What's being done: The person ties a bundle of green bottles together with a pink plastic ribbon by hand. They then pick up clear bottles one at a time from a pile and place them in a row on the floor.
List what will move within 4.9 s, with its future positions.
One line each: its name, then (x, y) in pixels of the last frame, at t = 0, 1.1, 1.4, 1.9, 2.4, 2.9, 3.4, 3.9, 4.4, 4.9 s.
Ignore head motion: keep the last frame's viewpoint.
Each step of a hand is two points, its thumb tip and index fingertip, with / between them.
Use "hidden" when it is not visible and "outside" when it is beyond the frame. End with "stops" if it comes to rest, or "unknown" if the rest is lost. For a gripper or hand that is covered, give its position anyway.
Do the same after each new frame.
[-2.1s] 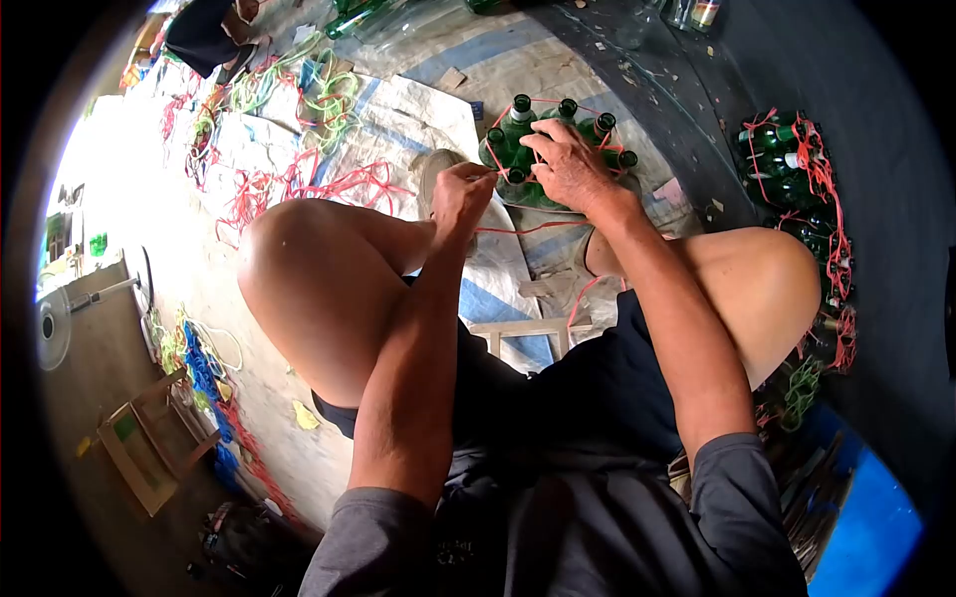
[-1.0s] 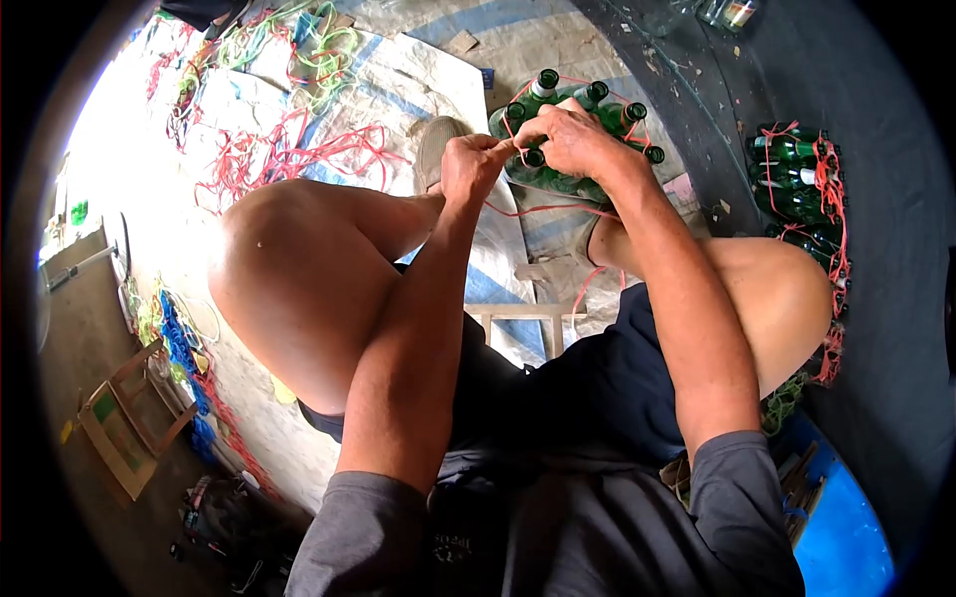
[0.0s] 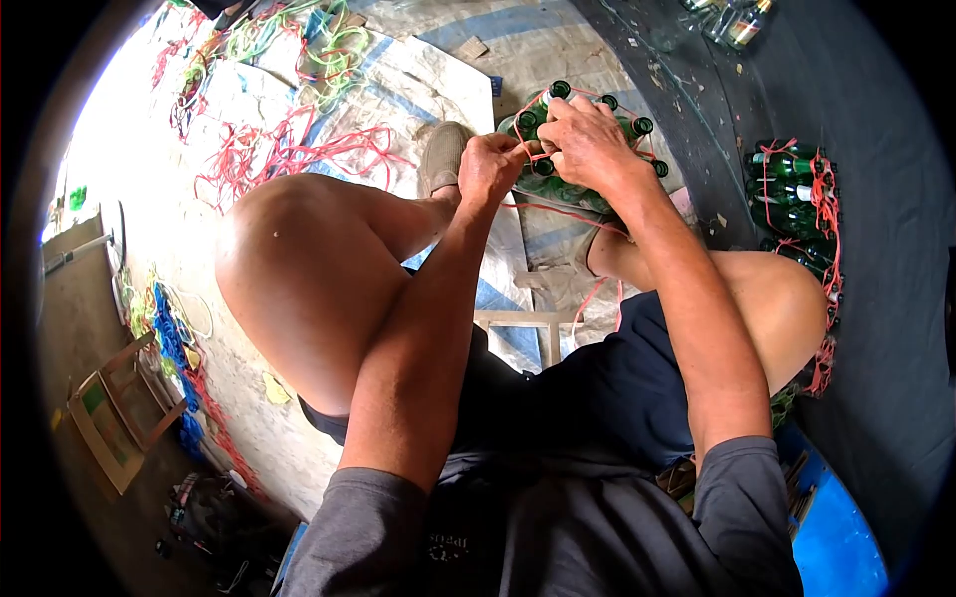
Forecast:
pink plastic ribbon: (533, 152) (553, 151) (557, 149) (560, 144) (562, 141) (562, 138) (560, 136) (554, 141) stops
left hand: (537, 146)/(517, 154) (536, 149)/(526, 152) (532, 151)/(526, 153) (532, 146)/(529, 151) (531, 145)/(532, 150) (531, 145)/(533, 151) (533, 143)/(537, 151) (523, 145)/(527, 146) (523, 136)/(519, 112) (522, 133)/(528, 104)
right hand: (560, 148)/(556, 148) (585, 148)/(594, 142) (595, 134)/(603, 136) (598, 125)/(603, 125) (599, 117)/(598, 118) (588, 112)/(588, 118) (588, 111)/(589, 111) (592, 120)/(585, 120) (575, 178)/(594, 151) (590, 183)/(592, 174)

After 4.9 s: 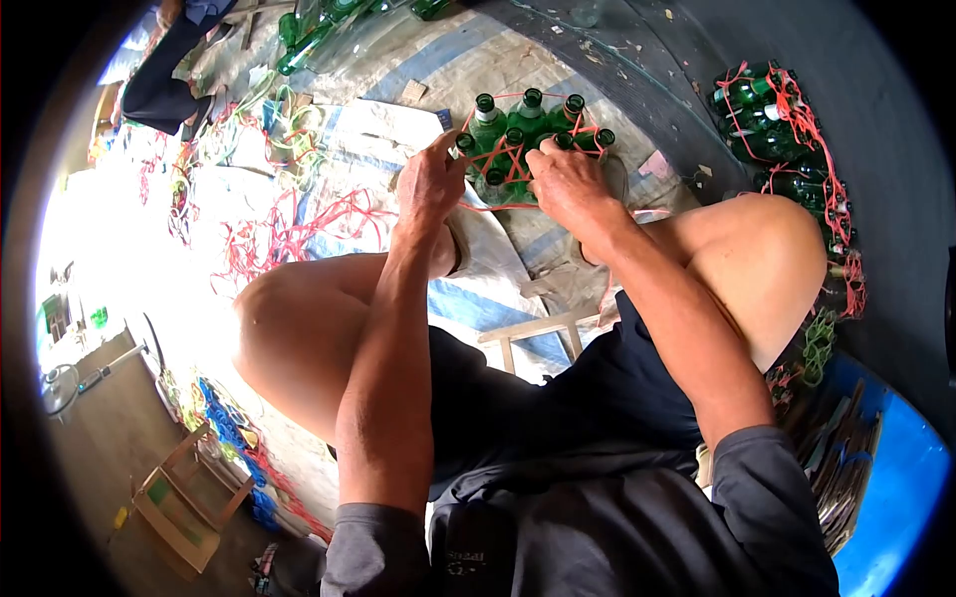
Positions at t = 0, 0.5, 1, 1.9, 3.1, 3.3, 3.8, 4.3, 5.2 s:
bundle of green glass bottles: (527, 149) (537, 154) (550, 162) (573, 158) (585, 156) (583, 155) (578, 154) (572, 159) (560, 161)
pink plastic ribbon: (494, 157) (505, 165) (514, 188) (524, 190) (557, 180) (554, 181) (534, 186) (516, 187) (515, 194)
left hand: (463, 159)/(460, 130) (475, 173)/(469, 154) (501, 199)/(490, 192) (545, 207)/(526, 207) (543, 185)/(537, 184) (542, 185)/(535, 183) (534, 180)/(527, 180) (520, 188)/(509, 188) (506, 197)/(503, 197)
right hand: (542, 181)/(540, 172) (564, 180)/(550, 172) (575, 170)/(567, 168) (571, 188)/(564, 169) (570, 187)/(566, 175) (569, 185)/(566, 173) (567, 183)/(559, 154) (569, 184)/(564, 162) (552, 178)/(549, 154)

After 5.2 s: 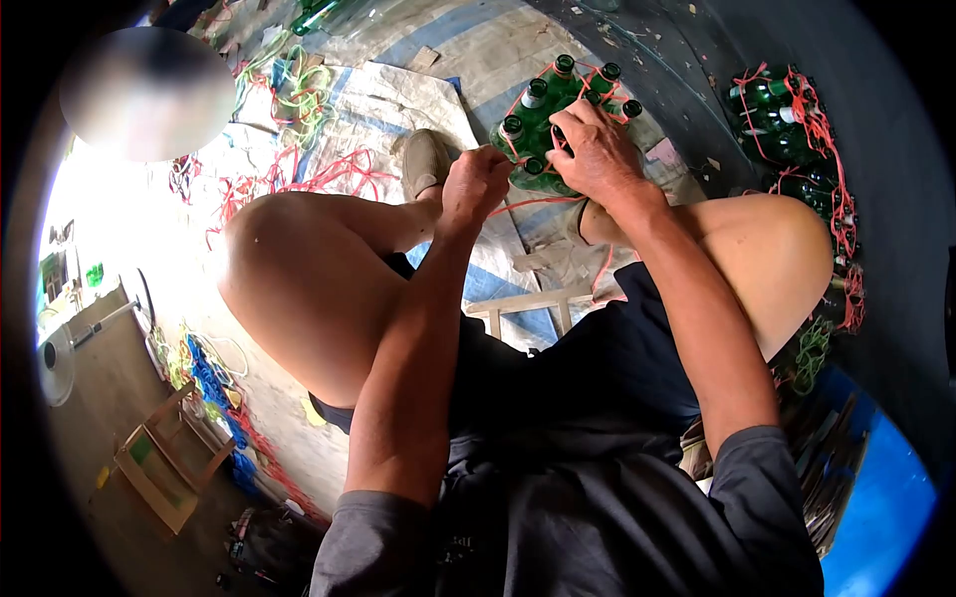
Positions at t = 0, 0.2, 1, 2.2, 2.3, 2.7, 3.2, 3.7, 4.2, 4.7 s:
pink plastic ribbon: (517, 161) (518, 162) (517, 155) (526, 156) (528, 155) (536, 152) (541, 152) (546, 148) (551, 143) (552, 141)
left hand: (507, 163)/(504, 163) (511, 163)/(509, 162) (516, 153)/(506, 164) (529, 153)/(504, 165) (528, 154)/(504, 165) (526, 152)/(515, 157) stops
right hand: (555, 146)/(554, 122) (556, 138)/(547, 127) (546, 152)/(518, 154) (555, 146)/(551, 147) (559, 144)/(556, 144) (563, 137)/(567, 139) (565, 137)/(575, 138) (573, 132)/(587, 133) (585, 117)/(590, 118) (585, 114)/(585, 112)

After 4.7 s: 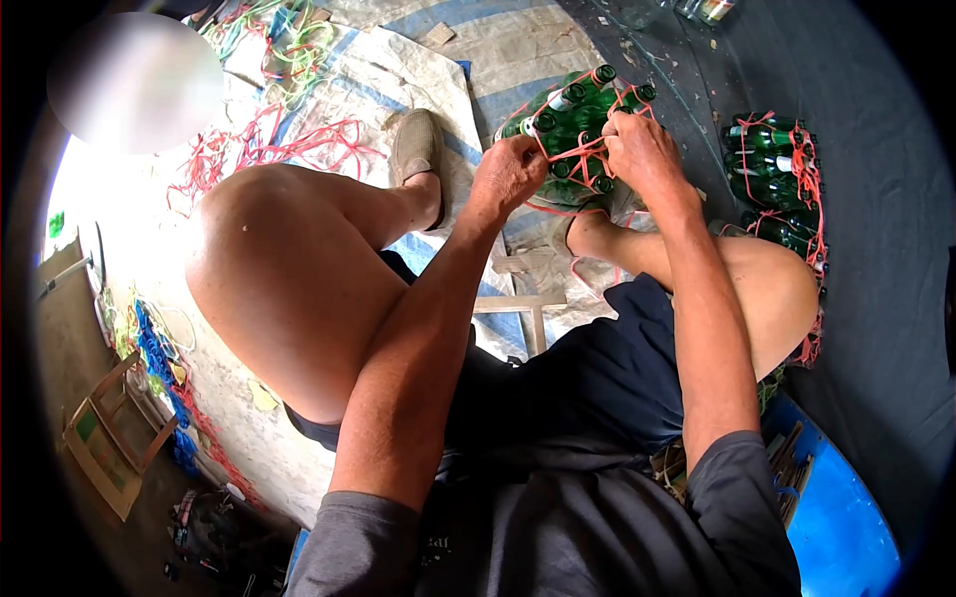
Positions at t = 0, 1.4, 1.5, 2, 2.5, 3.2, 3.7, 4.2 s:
bundle of green glass bottles: (575, 140) (587, 142) (591, 141) (597, 143) (593, 138) stops
pink plastic ribbon: (574, 152) (566, 149) (565, 150) (570, 148) (563, 144) (556, 168) (562, 179) (566, 185)
left hand: (541, 152)/(535, 157) (534, 143)/(528, 140) (532, 146)/(526, 133) (538, 145)/(543, 114) (532, 133)/(543, 110) (553, 177)/(550, 156) (576, 198)/(566, 183) (574, 197)/(560, 190)
right hand: (614, 133)/(613, 131) (608, 132)/(608, 131) (610, 137)/(612, 137) (587, 186)/(605, 177) (589, 188)/(595, 186) (631, 176)/(620, 170) (637, 169)/(615, 151) (606, 184)/(610, 160)

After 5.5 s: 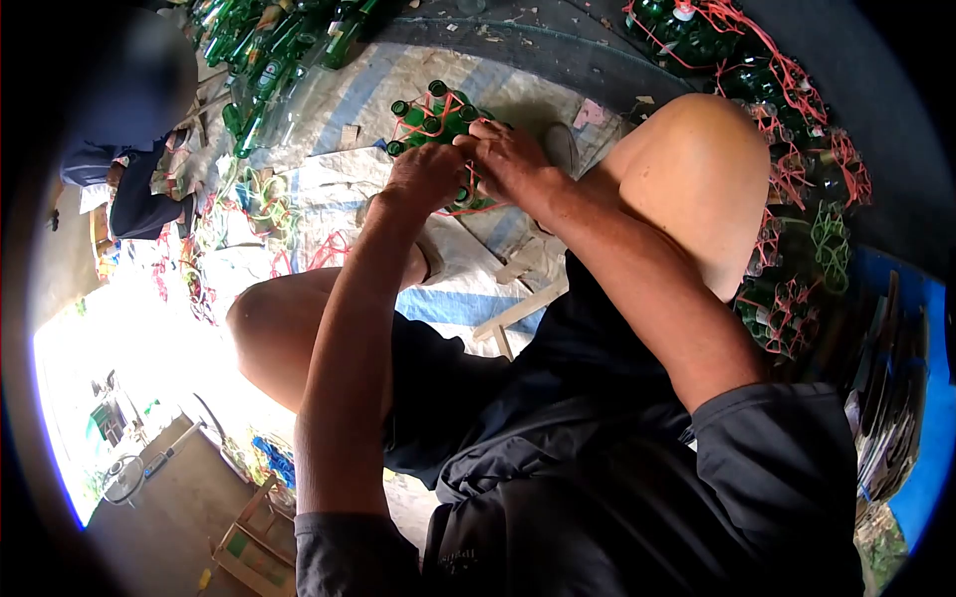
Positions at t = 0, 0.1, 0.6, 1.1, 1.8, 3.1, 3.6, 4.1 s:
bundle of green glass bottles: (445, 145) (444, 146) (442, 146) (441, 150) (430, 157) (435, 156) (428, 161) (428, 163)
pink plastic ribbon: (466, 161) (465, 162) (450, 179) (434, 198) (447, 196) (436, 185) (442, 186) (451, 179)
left hand: (456, 173)/(451, 177) (454, 172)/(448, 177) (449, 178)/(443, 182) (436, 202)/(434, 203) (442, 204)/(444, 203) (436, 185)/(434, 195) (445, 181)/(441, 193) (444, 184)/(448, 188)
right hand: (478, 173)/(460, 149) (473, 168)/(465, 152) (480, 164)/(466, 152) (478, 179)/(456, 141) (460, 168)/(440, 163) (463, 179)/(447, 189) (454, 170)/(449, 174) (461, 167)/(461, 163)

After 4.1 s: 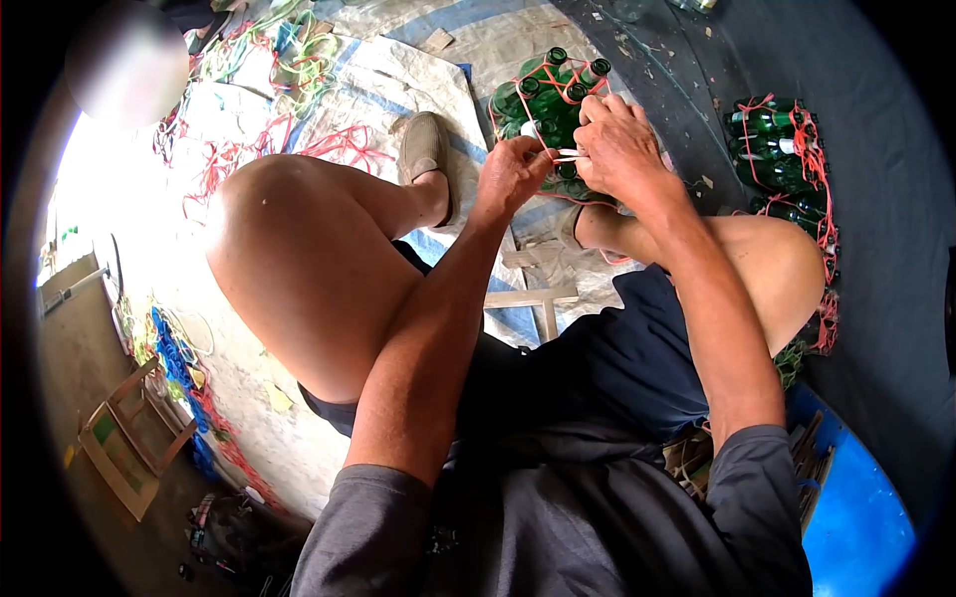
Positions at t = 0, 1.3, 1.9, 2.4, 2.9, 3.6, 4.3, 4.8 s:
left hand: (552, 154)/(546, 158) (548, 158)/(545, 157) (547, 155)/(550, 157) (549, 151)/(551, 156) (550, 151)/(551, 156) (541, 142)/(532, 131) (534, 135)/(544, 114) (536, 135)/(545, 113)
right hand: (590, 154)/(591, 150) (602, 149)/(614, 147) (611, 127)/(616, 127) (607, 114)/(606, 113) (609, 119)/(604, 117) (601, 154)/(614, 156) (598, 180)/(605, 172) (596, 185)/(601, 179)

